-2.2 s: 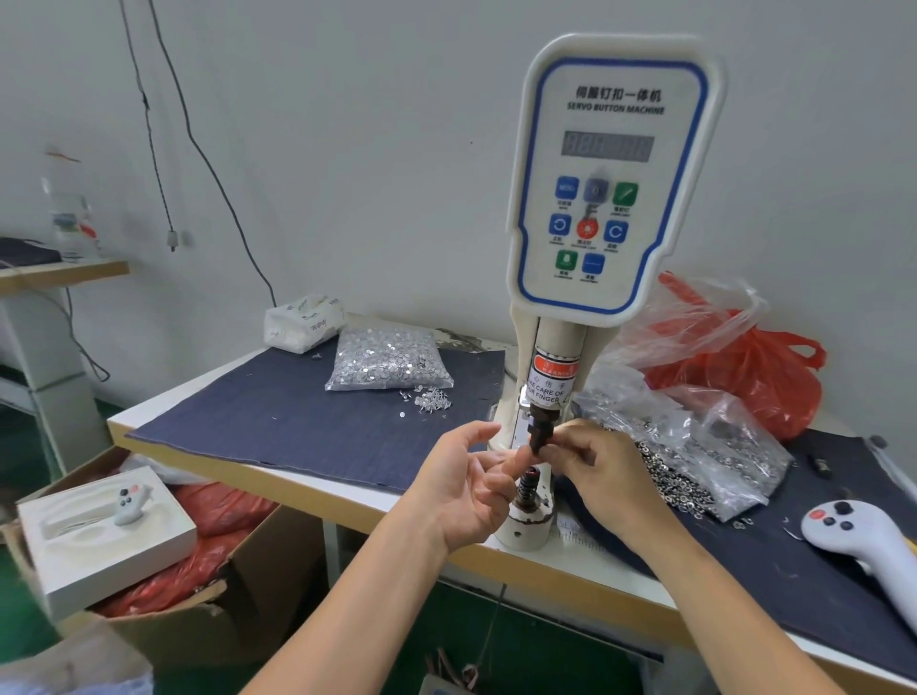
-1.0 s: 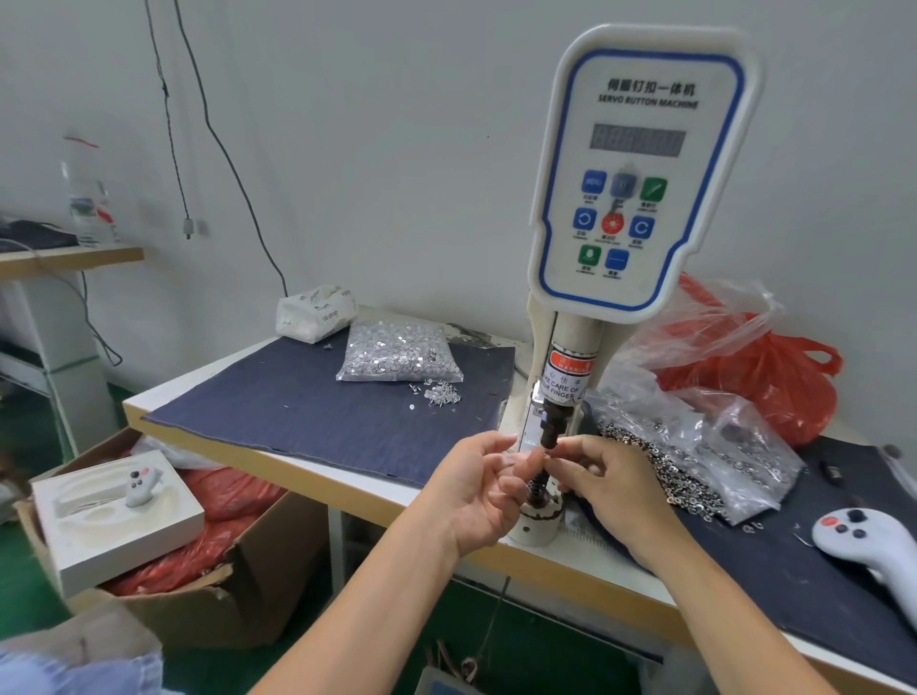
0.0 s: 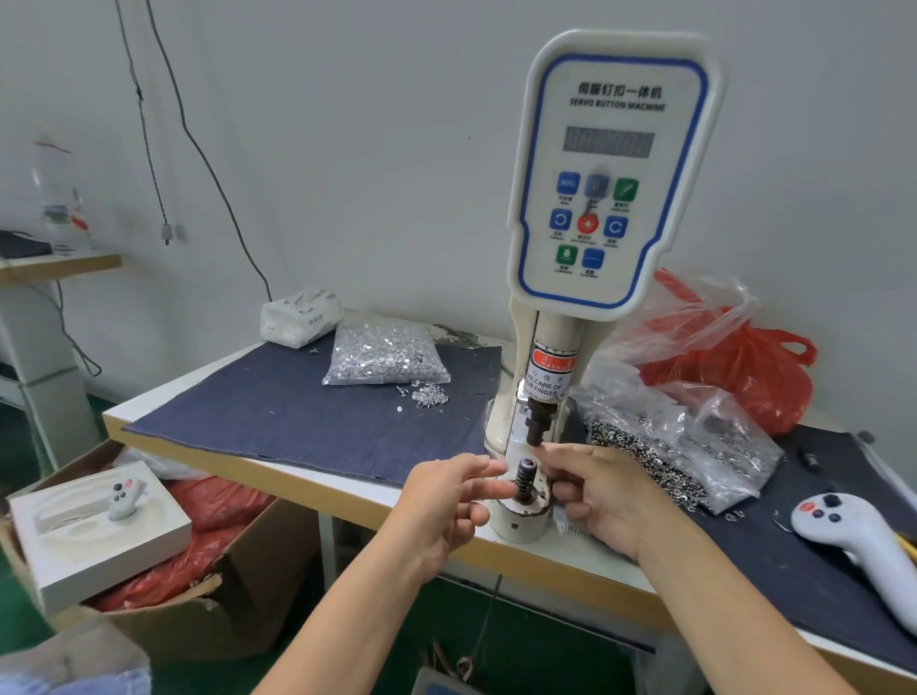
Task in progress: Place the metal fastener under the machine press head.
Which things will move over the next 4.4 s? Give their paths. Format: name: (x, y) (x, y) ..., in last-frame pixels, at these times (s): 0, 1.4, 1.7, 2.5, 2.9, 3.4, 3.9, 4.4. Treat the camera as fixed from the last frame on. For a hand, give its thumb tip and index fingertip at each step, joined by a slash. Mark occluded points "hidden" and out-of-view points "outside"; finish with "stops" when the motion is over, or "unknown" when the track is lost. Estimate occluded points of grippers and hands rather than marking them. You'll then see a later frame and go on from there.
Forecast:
left hand: (486, 464)/(507, 474) (526, 453)/(525, 463) (518, 458)/(518, 464) (509, 437)/(535, 457) (510, 436)/(532, 456) (517, 444)/(534, 458) (510, 439)/(532, 458) (510, 441)/(532, 455)
right hand: (529, 457)/(530, 459) (588, 457)/(577, 470) (593, 480)/(582, 482) stops

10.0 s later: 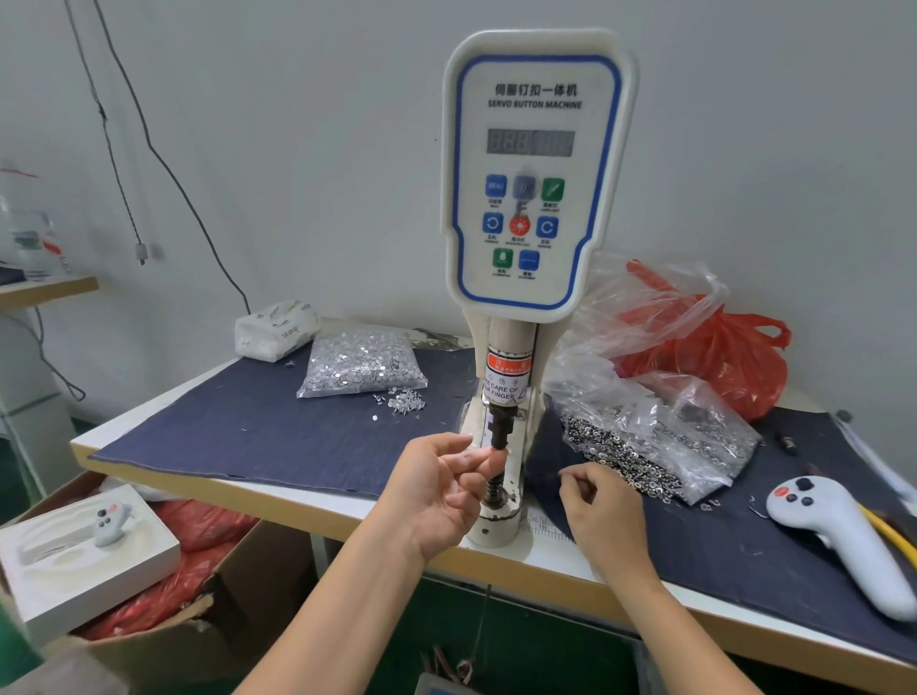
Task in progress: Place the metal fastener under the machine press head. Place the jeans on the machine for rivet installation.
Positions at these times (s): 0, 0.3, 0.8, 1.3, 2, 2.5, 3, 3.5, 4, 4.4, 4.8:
left hand: (479, 451)/(500, 459) (488, 450)/(499, 459) (382, 442)/(385, 461) (376, 588)/(367, 623) outside outside outside outside outside outside/(541, 671) (527, 615)/(534, 674)
right hand: (566, 478)/(556, 480) (565, 477)/(555, 479) (567, 478)/(555, 478) (572, 471)/(569, 466) outside outside (597, 643)/(606, 626) outside outside outside/(876, 473) outside/(531, 617)

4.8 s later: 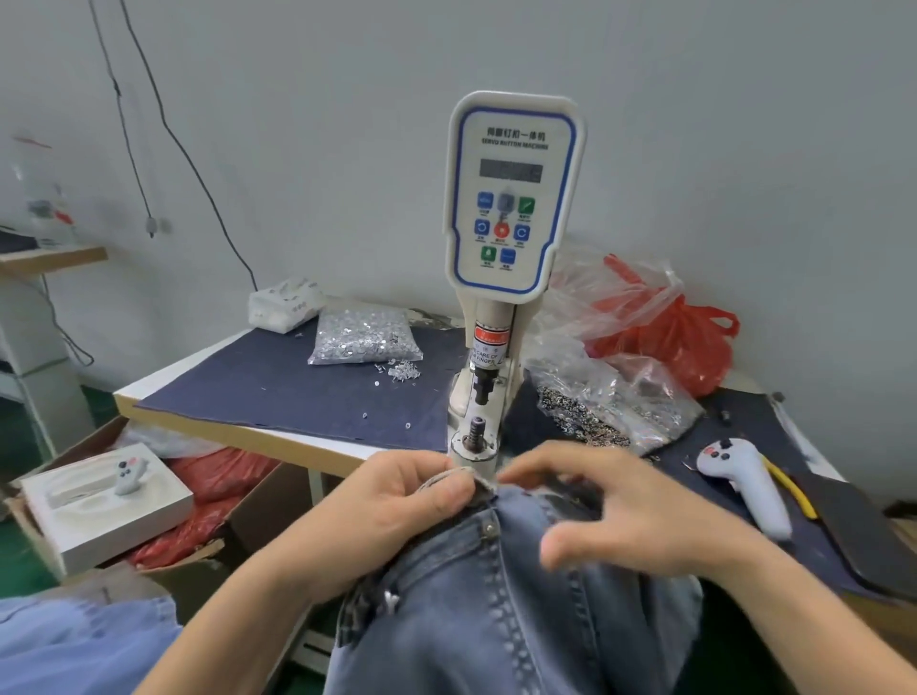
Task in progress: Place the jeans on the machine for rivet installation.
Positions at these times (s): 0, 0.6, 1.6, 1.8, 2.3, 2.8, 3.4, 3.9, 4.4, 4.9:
blue denim jeans with leopard trim: (509, 609) (513, 591) (533, 625) (476, 621) (502, 460) (475, 500) (488, 474) (485, 479) (484, 497) (483, 499)
left hand: (488, 474)/(492, 513) (464, 498)/(463, 520) (511, 591)/(490, 579) (493, 529)/(470, 527) (514, 472)/(505, 435) (457, 468)/(453, 458) (474, 421)/(472, 430) stops
right hand: (526, 556)/(494, 493) (530, 466)/(505, 494) (521, 504)/(512, 475) (481, 594)/(485, 570) (596, 350)/(587, 383) (480, 422)/(482, 451) (511, 412)/(504, 428) (504, 415)/(499, 428) (497, 418)/(489, 431) (499, 418)/(491, 435)

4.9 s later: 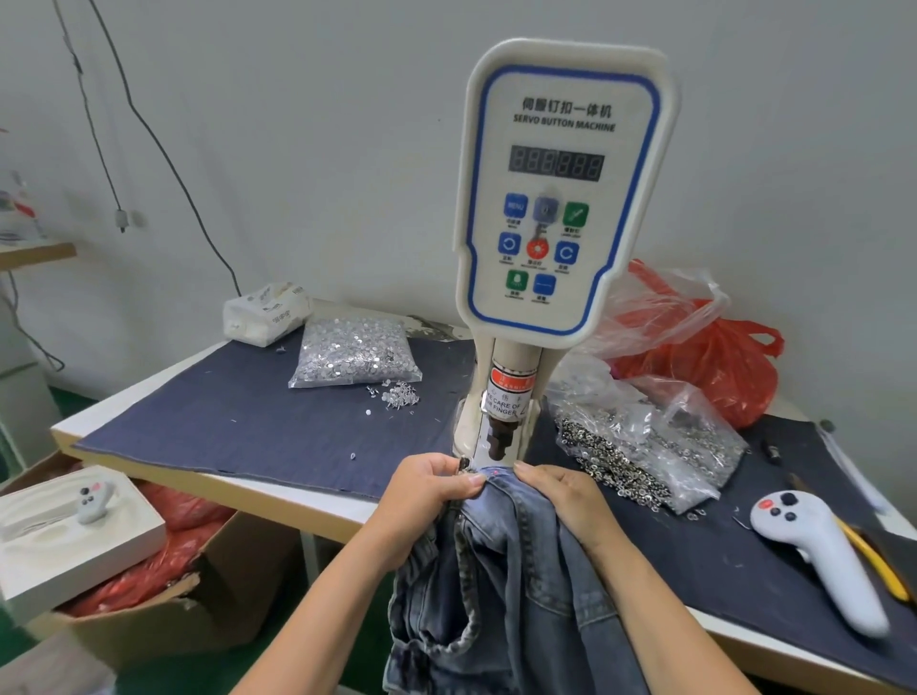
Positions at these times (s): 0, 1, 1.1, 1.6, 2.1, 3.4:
blue denim jeans with leopard trim: (502, 590) (501, 583) (498, 578) (496, 599) (496, 592) (506, 610)
left hand: (483, 482)/(484, 486) (483, 478)/(484, 496) (485, 477)/(486, 497) (481, 475)/(485, 500) (477, 477)/(480, 502) (503, 513)/(494, 510)
right hand: (515, 467)/(506, 488) (510, 469)/(512, 502) (511, 470)/(511, 504) (510, 469)/(510, 500) (511, 469)/(510, 498) (535, 488)/(523, 513)

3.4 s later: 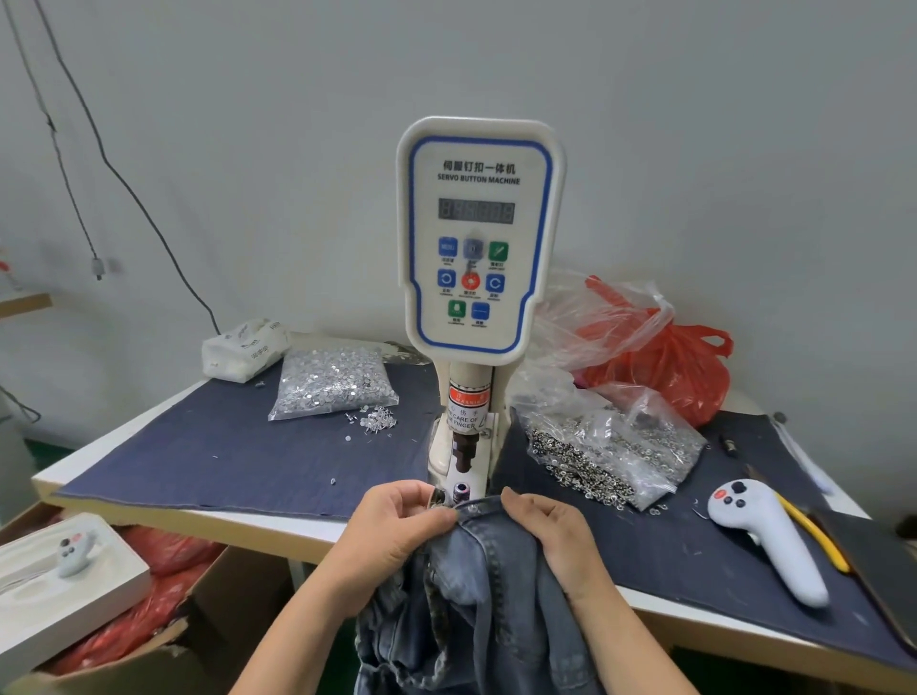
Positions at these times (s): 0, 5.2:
blue denim jeans with leopard trim: (476, 609) outside
left hand: (469, 519)/(461, 518) (372, 447)/(349, 468)
right hand: (497, 494)/(489, 518) (325, 576)/(333, 609)

